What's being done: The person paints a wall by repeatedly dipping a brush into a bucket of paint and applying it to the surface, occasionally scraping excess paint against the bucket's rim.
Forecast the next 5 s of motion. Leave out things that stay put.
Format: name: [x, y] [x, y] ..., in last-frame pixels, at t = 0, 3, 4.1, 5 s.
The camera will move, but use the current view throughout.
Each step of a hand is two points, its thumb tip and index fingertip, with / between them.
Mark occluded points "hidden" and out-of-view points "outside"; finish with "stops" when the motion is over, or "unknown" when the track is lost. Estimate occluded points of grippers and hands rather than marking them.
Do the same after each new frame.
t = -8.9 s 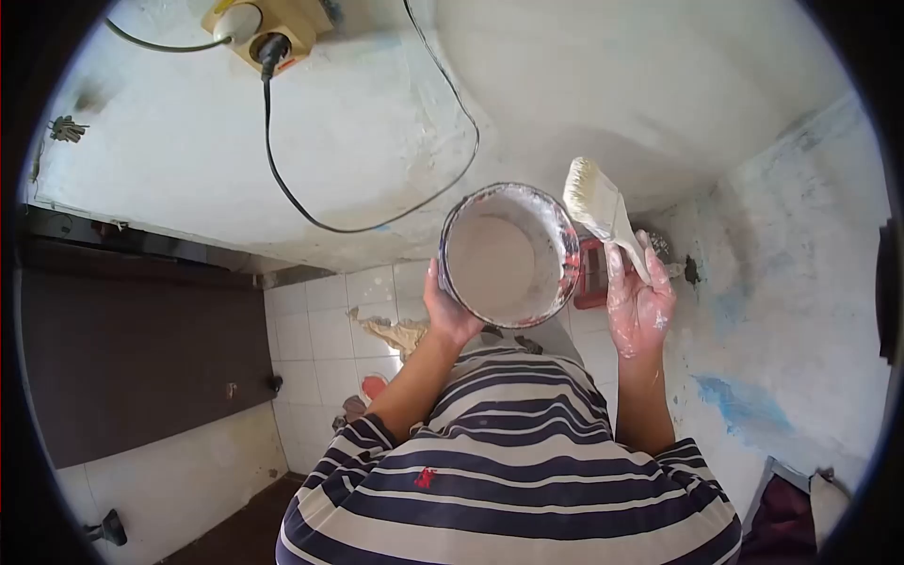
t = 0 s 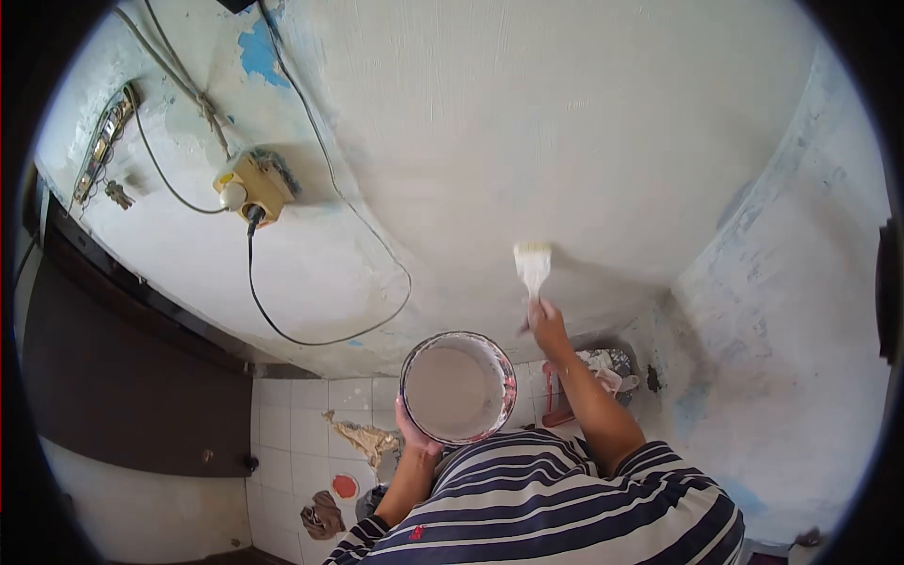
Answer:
round paint bucket: [458, 388] hidden [559, 367] [561, 368]
white paintbrush: [533, 273] [608, 307] [586, 386] [583, 394]
right hand: [530, 304]/[522, 304] [632, 341]/[617, 333] [596, 392]/[600, 373] [589, 392]/[590, 371]

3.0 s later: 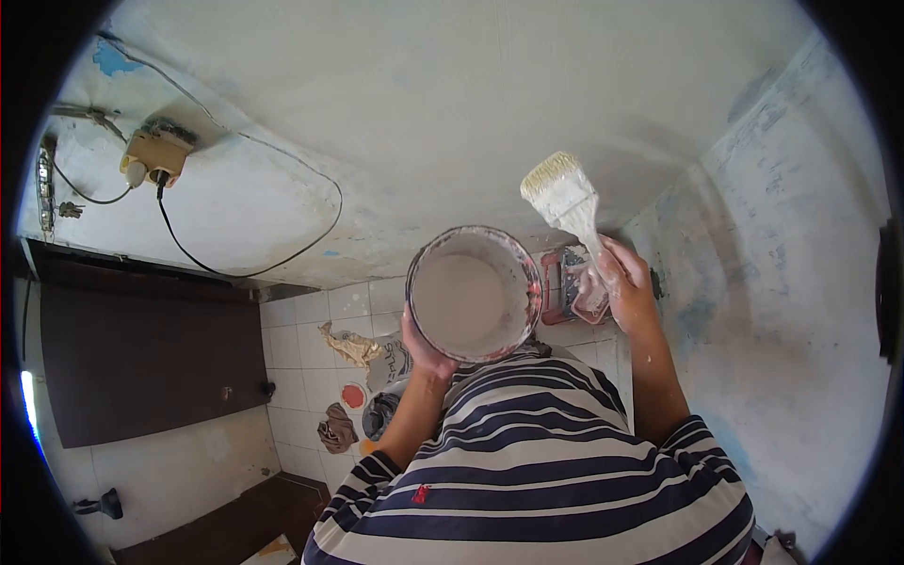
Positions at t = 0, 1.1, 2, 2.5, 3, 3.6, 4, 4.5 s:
round paint bucket: hidden [505, 281] [506, 282] [506, 282] [506, 289] [421, 326] [399, 344] [404, 343]
white paintbrush: [569, 206] [494, 326] [491, 337] [563, 266] [545, 258] [449, 292] [395, 320] [406, 323]
right hand: [600, 255]/[584, 241] [510, 336]/[513, 311] [500, 335]/[502, 305] [618, 260]/[630, 232] [588, 262]/[599, 246] [474, 290]/[487, 275] [408, 319]/[419, 303] [418, 325]/[427, 313]

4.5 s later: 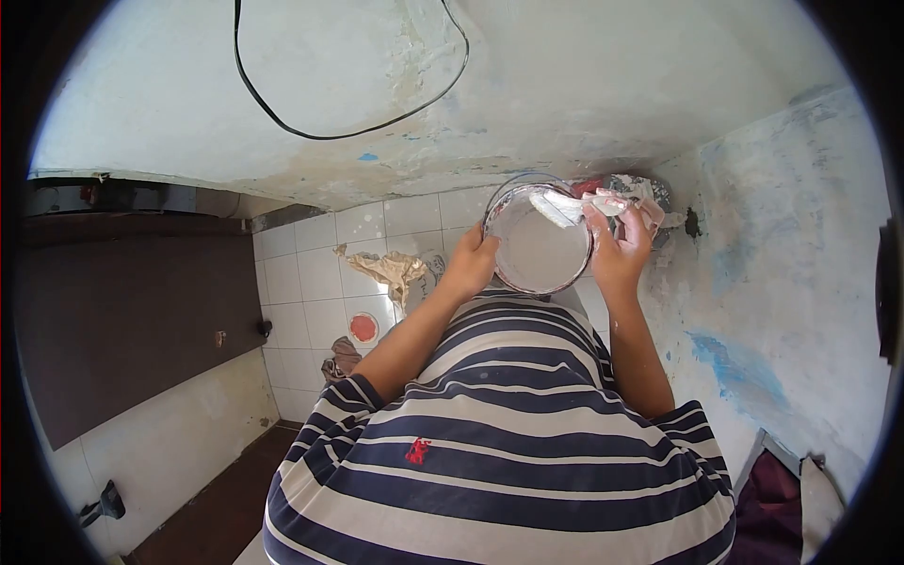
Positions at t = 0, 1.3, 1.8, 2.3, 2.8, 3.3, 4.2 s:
round paint bucket: [538, 237] [536, 260] [535, 264] [530, 264] [519, 246] [516, 228] [574, 181]
white paintbrush: [568, 208] [560, 227] [557, 231] [560, 236] [525, 256] [512, 240] [582, 196]
left hand: [493, 239]/[498, 225] [498, 240]/[488, 242] [497, 245]/[492, 242] [495, 255]/[493, 260] [483, 247]/[484, 233] [479, 236]/[475, 209] [540, 188]/[536, 168]
right hand: [586, 209]/[596, 197] [570, 214]/[578, 205] [568, 219]/[575, 207] [574, 244]/[584, 231] [537, 256]/[545, 240] [525, 237]/[531, 218] [596, 191]/[599, 171]

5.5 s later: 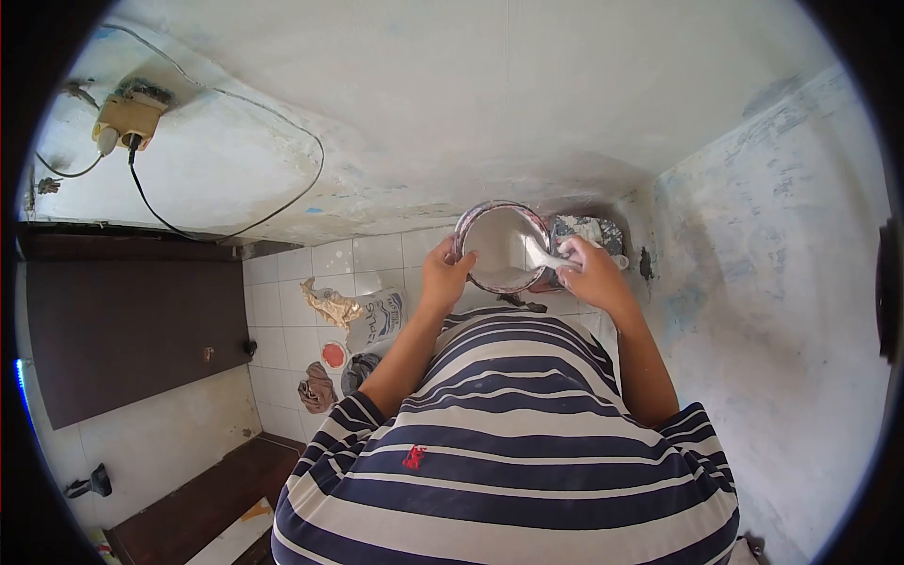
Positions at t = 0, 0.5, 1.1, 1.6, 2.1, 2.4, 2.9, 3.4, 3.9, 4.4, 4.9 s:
round paint bucket: [503, 247] [492, 244] [422, 239] [375, 258] [374, 263] [378, 263] [374, 273] [381, 280] [373, 279] [371, 286] [376, 287]
white paintbrush: [545, 257] [526, 249] [457, 238] [395, 273] [400, 276] [458, 249] [510, 198] [529, 197] [538, 163] [535, 161] [533, 171]
left hand: [475, 255]/[470, 239] [465, 253]/[456, 262] [400, 249]/[392, 259] [355, 268]/[350, 275] [352, 272]/[349, 276] [356, 273]/[349, 278] [355, 282]/[353, 283] [359, 288]/[356, 290] [353, 288]/[352, 289] [350, 293]/[348, 290] [355, 293]/[348, 300]
right hand: [564, 266]/[568, 253] [553, 270]/[548, 270] [480, 271]/[487, 258] [414, 300]/[422, 287] [414, 304]/[421, 297] [458, 278]/[455, 275] [508, 207]/[504, 210] [526, 208]/[521, 211] [539, 190]/[530, 190] [542, 177]/[540, 182] [540, 186]/[540, 188]

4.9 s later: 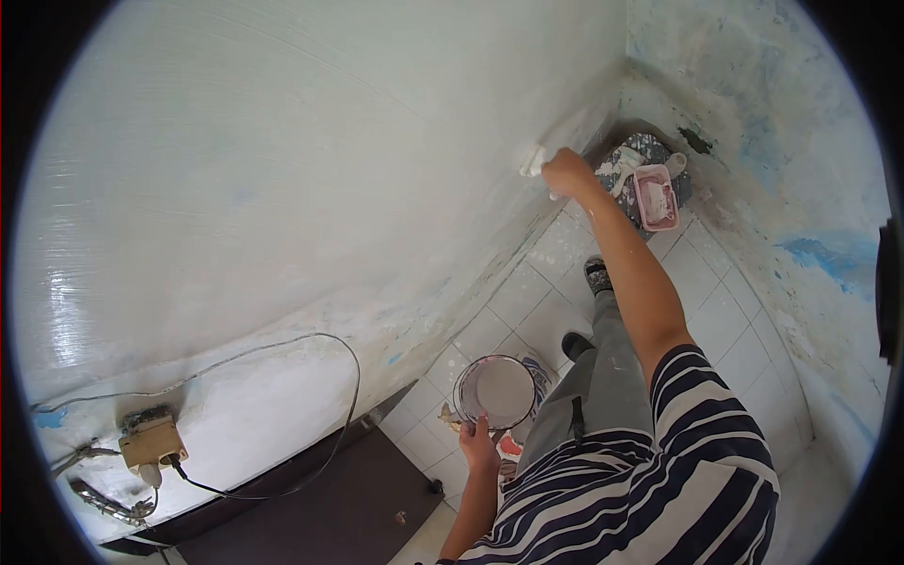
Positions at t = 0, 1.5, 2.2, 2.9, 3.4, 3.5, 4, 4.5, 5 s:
round paint bucket: [497, 393] [494, 412] [484, 422] [485, 416] [482, 421] [486, 418] [501, 426] [497, 425] [490, 424]
white paintbrush: [534, 164] [505, 182] [487, 190] [535, 216] [476, 192] [511, 202] [478, 218] [509, 216] [526, 237]
left hand: [483, 413]/[481, 424] [481, 432]/[479, 443] [473, 441]/[473, 450] [472, 436]/[471, 447] [472, 440]/[472, 451] [475, 438]/[474, 450] [489, 445]/[489, 454] [486, 446]/[486, 455] [480, 444]/[479, 456]
right hand: [554, 171]/[555, 172] [528, 190]/[528, 198] [507, 194]/[508, 198] [536, 220]/[534, 223] [515, 225]/[510, 225] [532, 229]/[529, 229] [499, 236]/[499, 235] [520, 221]/[525, 222] [536, 242]/[537, 242]

